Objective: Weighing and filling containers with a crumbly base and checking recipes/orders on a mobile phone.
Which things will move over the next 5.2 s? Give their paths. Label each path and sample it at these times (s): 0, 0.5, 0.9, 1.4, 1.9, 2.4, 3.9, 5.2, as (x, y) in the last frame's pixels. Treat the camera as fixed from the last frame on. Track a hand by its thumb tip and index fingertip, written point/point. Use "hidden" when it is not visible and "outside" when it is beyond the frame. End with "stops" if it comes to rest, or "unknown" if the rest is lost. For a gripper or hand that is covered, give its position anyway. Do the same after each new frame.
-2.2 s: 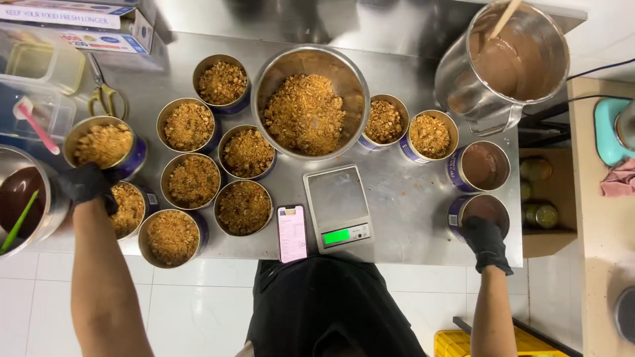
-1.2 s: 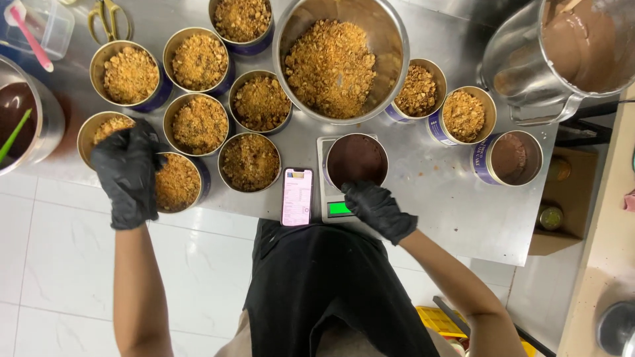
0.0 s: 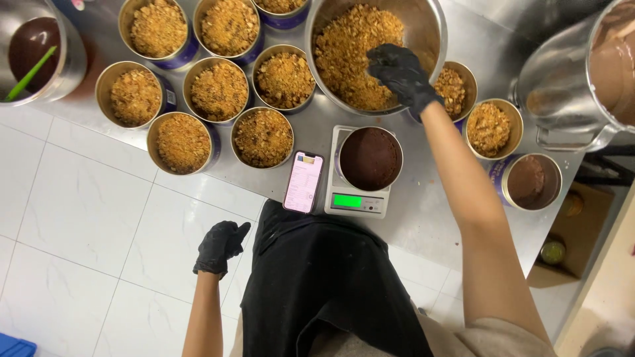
left hand: (250, 224)/(239, 244) (243, 226)/(233, 247) (246, 223)/(237, 243) (248, 221)/(239, 241) (251, 224)/(240, 242) (252, 226)/(241, 244) (253, 226)/(243, 242) (257, 221)/(249, 235)
right hand: (368, 70)/(367, 55) (349, 59)/(342, 50) (361, 56)/(361, 44) (380, 35)/(383, 29) (365, 168)/(357, 149) (378, 165)/(369, 142) (384, 184)/(373, 174) (368, 63)/(373, 47)

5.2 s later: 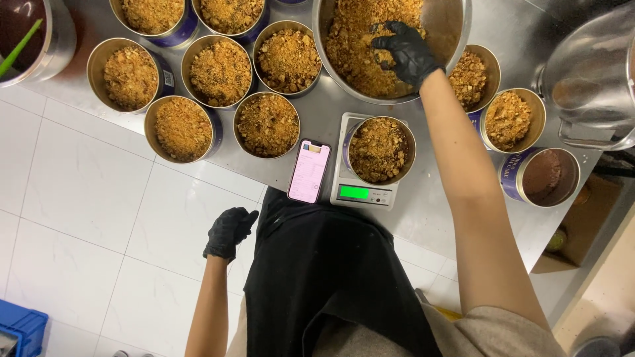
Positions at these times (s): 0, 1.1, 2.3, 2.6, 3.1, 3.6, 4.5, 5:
right hand: (376, 43)/(381, 24) (405, 18)/(401, 8) (389, 151)/(381, 137) (391, 149)/(384, 136) (386, 153)/(383, 139) (406, 73)/(411, 47) (402, 91)/(408, 79) (382, 142)/(377, 127)

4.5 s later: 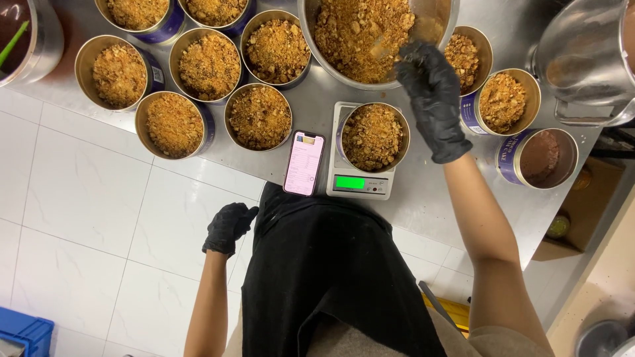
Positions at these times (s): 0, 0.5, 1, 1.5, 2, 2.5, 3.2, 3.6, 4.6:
purple tin with chocolate base: (374, 138) (374, 138) (374, 138) (374, 138) (374, 138) (374, 138) (376, 138) (433, 147) (451, 152)
purple tin with chocolate base: (542, 159) (542, 159) (542, 159) (542, 159) (542, 159) (542, 159) (542, 159) (542, 159) (415, 142)
left hand: (257, 210)/(247, 223) (256, 208)/(248, 222) (256, 210)/(247, 224) (256, 207)/(247, 221) (256, 207)/(246, 222) (256, 211)/(245, 221) (351, 144)/(348, 140) (399, 148)/(394, 127) (333, 165)/(338, 163)
right hand: (394, 74)/(400, 61) (376, 128)/(372, 113) (368, 143)/(363, 128) (395, 41)/(406, 5) (371, 148)/(366, 128) (376, 139)/(378, 133) (487, 92)/(490, 79) (528, 166)/(510, 166) (441, 167)/(430, 171)

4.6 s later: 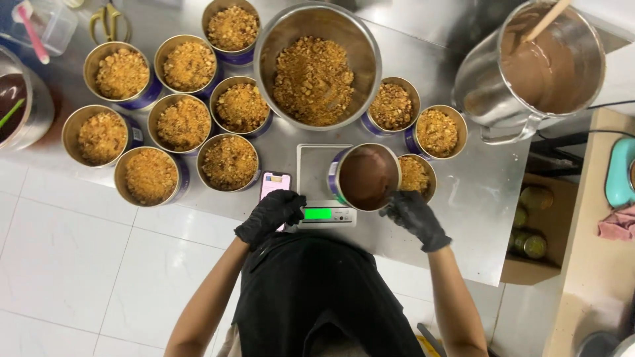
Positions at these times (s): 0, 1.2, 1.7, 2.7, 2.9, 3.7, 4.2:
purple tin with chocolate base: (366, 177) (330, 170) stops
left hand: (299, 204)/(305, 203) (226, 306)/(235, 307) (217, 262)/(226, 261) (228, 280)/(235, 280) (229, 283)/(234, 284) (248, 237)/(247, 245) (313, 211)/(316, 212)
right hand: (392, 195)/(385, 200) (309, 99)/(305, 86) (324, 72)/(325, 70) (319, 96)/(318, 80) (320, 71)/(320, 61) (328, 78)/(325, 67) (330, 68)/(327, 60)

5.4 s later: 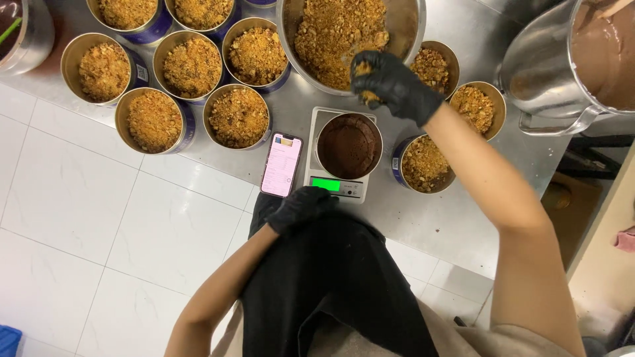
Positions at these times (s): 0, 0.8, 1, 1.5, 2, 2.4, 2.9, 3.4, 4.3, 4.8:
left hand: (326, 204)/(331, 198) (263, 214)/(262, 205) (258, 212)/(256, 208) (246, 209)/(252, 215) (240, 209)/(246, 212) (243, 204)/(246, 214) (242, 207)/(246, 212) (248, 207)/(250, 217) (249, 209)/(251, 213) (247, 211)/(248, 212)
right hand: (352, 82)/(351, 74) (360, 158)/(342, 135) (363, 159)/(347, 147) (351, 95)/(350, 94) (336, 68)/(334, 66) (337, 70)/(335, 60) (343, 64)/(341, 58) (359, 133)/(354, 123) (356, 170)/(353, 145) (353, 162)/(346, 141)

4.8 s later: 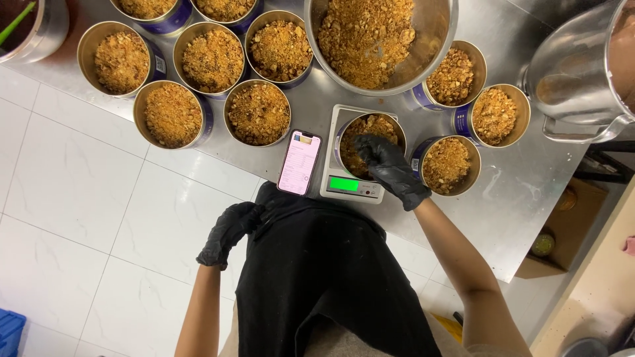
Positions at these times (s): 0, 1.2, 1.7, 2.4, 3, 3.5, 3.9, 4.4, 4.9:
right hand: (367, 162)/(360, 140) (371, 78)/(370, 70) (360, 63)/(357, 53) (370, 114)/(358, 102) (390, 124)/(385, 114) (375, 68)/(374, 59) (350, 50)/(347, 37) (347, 77)/(349, 59) (353, 77)/(350, 69)

